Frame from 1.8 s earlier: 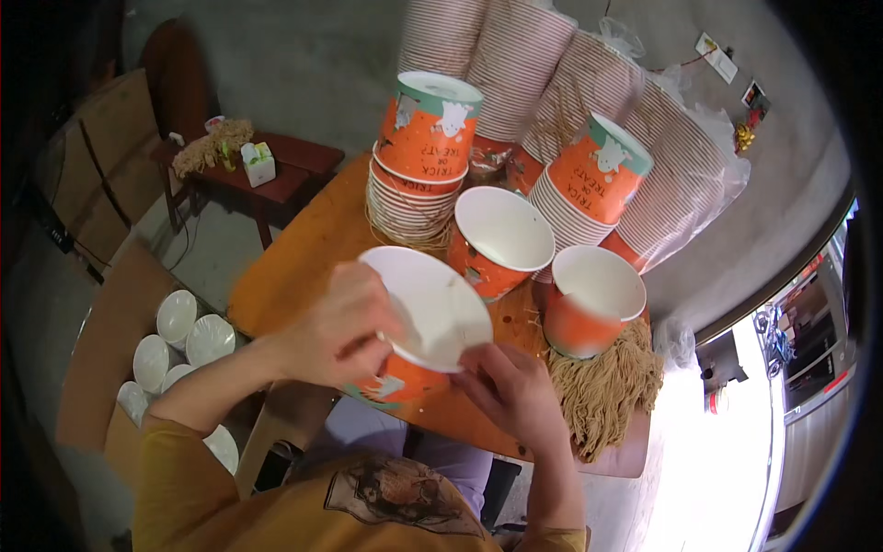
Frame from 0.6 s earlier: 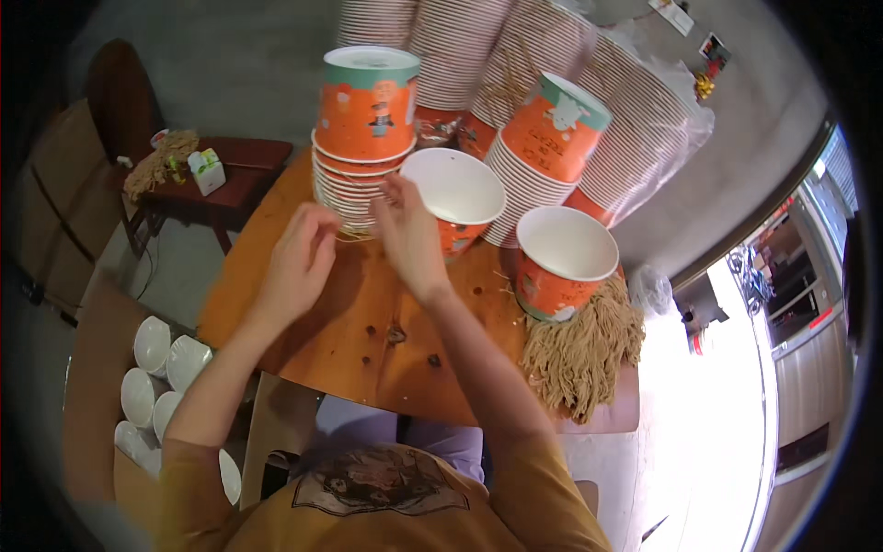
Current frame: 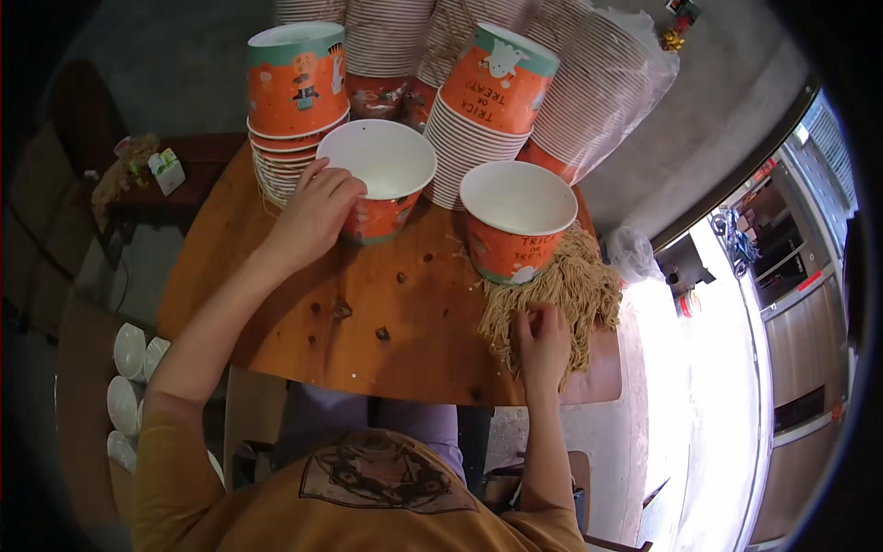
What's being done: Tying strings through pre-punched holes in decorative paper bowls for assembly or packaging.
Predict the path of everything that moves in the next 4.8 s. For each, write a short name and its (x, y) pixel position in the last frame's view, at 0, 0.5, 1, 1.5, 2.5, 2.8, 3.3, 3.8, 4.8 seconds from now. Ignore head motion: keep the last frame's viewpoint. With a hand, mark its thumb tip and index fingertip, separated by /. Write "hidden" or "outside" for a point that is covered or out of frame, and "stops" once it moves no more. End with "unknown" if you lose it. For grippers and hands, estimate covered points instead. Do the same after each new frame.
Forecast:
orange Halloween paper bowl: (377, 179) (379, 231) stops
piece of tan twine: hidden (483, 307) (430, 350) (409, 323) (419, 279) (420, 277) (423, 301) (415, 302) (458, 330)
left hand: (348, 202)/(355, 195) (402, 362)/(399, 324) (399, 382)/(396, 384) (386, 331)/(401, 317) (385, 277)/(391, 263) (391, 245)/(400, 232) (404, 307)/(399, 292) (395, 309)/(396, 298) (391, 276)/(403, 254)
right hand: (531, 314)/(533, 314) (445, 334)/(441, 348) (453, 329)/(449, 335) (403, 330)/(405, 329) (409, 285)/(419, 289) (412, 278)/(420, 282) (416, 307)/(420, 308) (407, 309)/(409, 309) (408, 277)/(413, 278)

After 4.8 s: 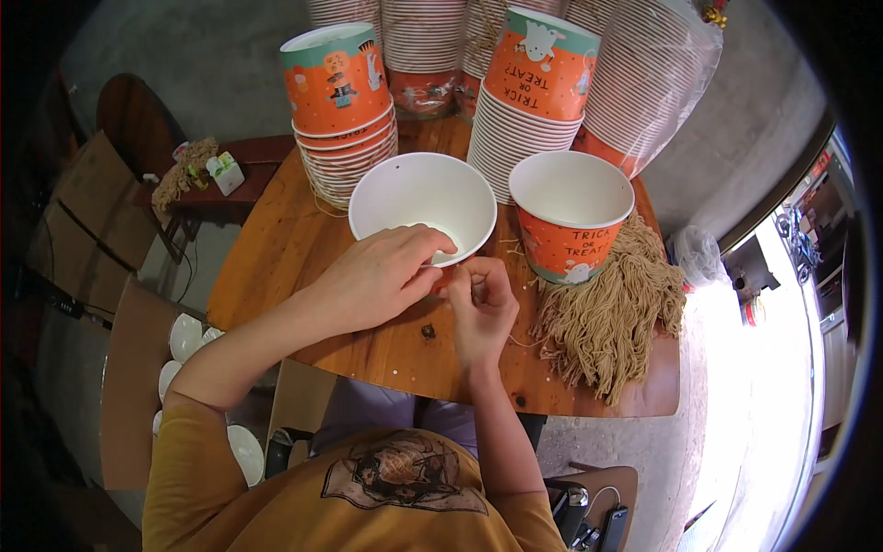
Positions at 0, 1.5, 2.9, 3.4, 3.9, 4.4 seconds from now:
orange Halloween paper bowl: (422, 224) (425, 223) (426, 223) (424, 223) (422, 225) (385, 268)
piece of tan twine: (505, 331) (467, 275) (505, 338) (504, 334) (499, 325) (460, 295)
left hand: (433, 272)/(445, 249) (449, 288)/(474, 265) (431, 271)/(449, 249) (432, 271)/(447, 245) (457, 250)/(455, 250) (446, 284)/(436, 290)
right hand: (454, 274)/(459, 275) (463, 282)/(466, 289) (458, 270)/(469, 277) (457, 266)/(466, 274) (463, 266)/(468, 273) (458, 305)/(462, 306)

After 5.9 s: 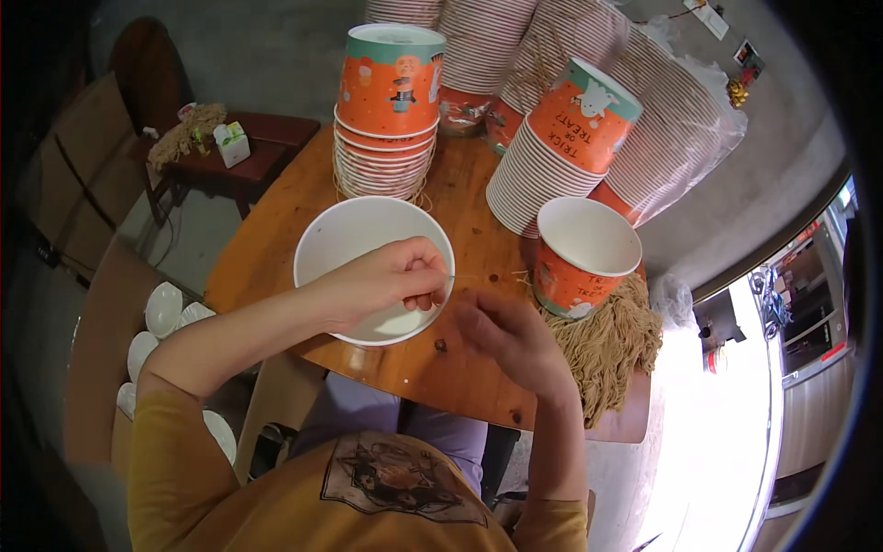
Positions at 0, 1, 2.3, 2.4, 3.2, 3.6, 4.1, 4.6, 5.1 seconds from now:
orange Halloween paper bowl: (374, 275) (398, 280) (409, 279) stops
piece of tan twine: (454, 280) (488, 311) (467, 337) (467, 337) (471, 339) stops
left hand: (442, 282)/(443, 285) (471, 294)/(468, 306) (457, 314)/(460, 306) (458, 313)/(459, 305) (462, 313)/(472, 283) (467, 307)/(477, 271) (468, 308)/(475, 272) (462, 306)/(472, 274) (465, 311)/(473, 279)
right hand: (457, 311)/(449, 323) (469, 316)/(469, 322) (470, 316)/(482, 314) (469, 317)/(481, 315) (475, 314)/(482, 316) (482, 318)/(492, 310) (480, 322)/(490, 309) (480, 312)/(475, 314) (485, 310)/(481, 311)

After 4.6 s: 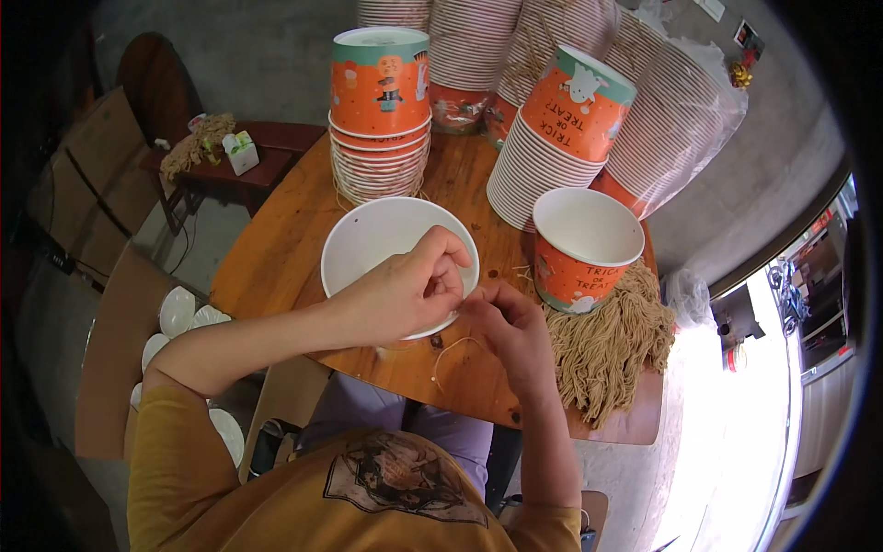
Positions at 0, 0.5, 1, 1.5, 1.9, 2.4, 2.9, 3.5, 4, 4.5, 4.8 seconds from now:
right hand: (469, 305)/(466, 307) (475, 303)/(472, 305) (477, 313)/(476, 309) (473, 315)/(476, 308) (473, 313)/(476, 306) (470, 321)/(478, 317) (487, 312)/(481, 311) (476, 317)/(477, 318) (475, 324)/(477, 325) (460, 340)/(473, 328) (456, 331)/(474, 317)

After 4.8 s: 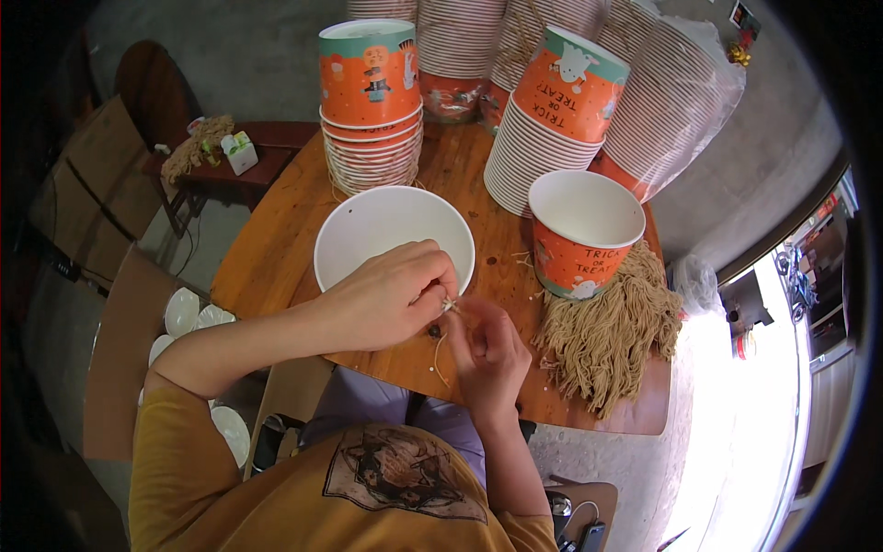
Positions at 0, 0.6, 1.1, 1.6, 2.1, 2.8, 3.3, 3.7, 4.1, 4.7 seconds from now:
orange Halloween paper bowl: (393, 265) (397, 262) (393, 265) (424, 264) (427, 254) (422, 252) (437, 260) (400, 245) stops
piece of tan twine: (448, 316) (452, 313) (446, 336) (410, 282) (414, 259) (402, 272) (411, 241) (457, 235) (392, 264) (406, 249)
left hand: (440, 295)/(443, 292) (440, 284)/(441, 281) (417, 331)/(415, 312) (369, 305)/(373, 292) (383, 283)/(378, 279) (360, 305)/(366, 298) (341, 262)/(345, 260) (320, 214)/(326, 214) (467, 368)/(457, 306) (450, 316)/(450, 301)
right hand: (451, 319)/(468, 304) (451, 320)/(464, 315) (460, 355)/(465, 345) (425, 268)/(433, 264) (435, 242)/(446, 247) (424, 251)/(436, 256) (434, 227)/(433, 233) (585, 252)/(572, 247) (531, 256)/(507, 248) (474, 322)/(476, 284)

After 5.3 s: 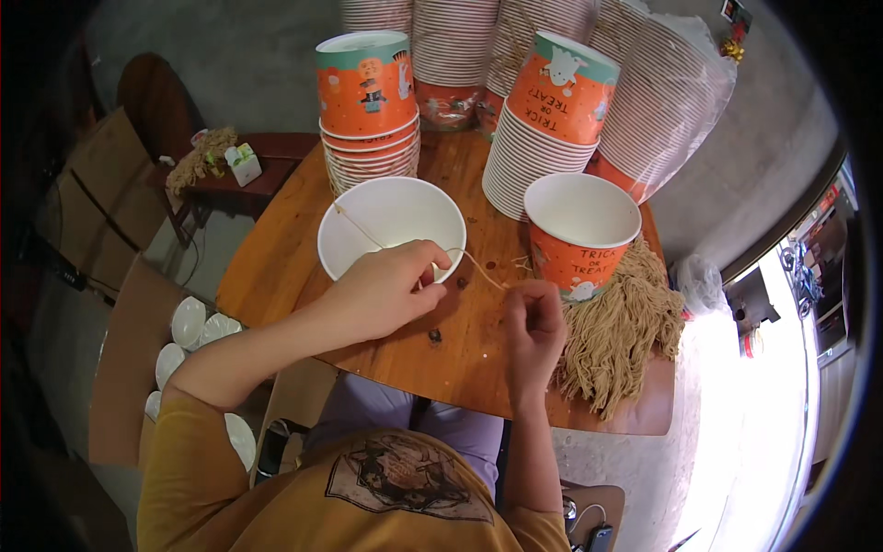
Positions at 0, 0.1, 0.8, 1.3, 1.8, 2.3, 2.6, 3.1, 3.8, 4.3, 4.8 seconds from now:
orange Halloween paper bowl: (392, 248) (385, 250) (370, 253) (377, 253) (382, 254) (382, 251) (385, 247) (385, 250) (400, 255) (394, 257) (399, 264)
piece of tan twine: (450, 250) (437, 252) (410, 262) (412, 260) (432, 263) (436, 261) (437, 251) (440, 249) (416, 251) (433, 246) (414, 288)
left hand: (440, 288)/(436, 262) (419, 291)/(427, 268) (388, 306)/(412, 276) (399, 301)/(420, 279) (426, 277)/(421, 278) (415, 258)/(404, 252) (419, 251)/(417, 244) (432, 284)/(434, 278) (457, 290)/(461, 290) (455, 291)/(455, 305) (459, 284)/(466, 292)
right hand: (510, 294)/(512, 294) (483, 303)/(488, 300) (428, 297)/(435, 296) (434, 297)/(439, 294) (441, 298)/(446, 296) (458, 292)/(467, 282) (437, 272)/(439, 267) (440, 263)/(436, 264) (458, 272)/(464, 268) (488, 285)/(491, 283) (438, 307)/(457, 307)

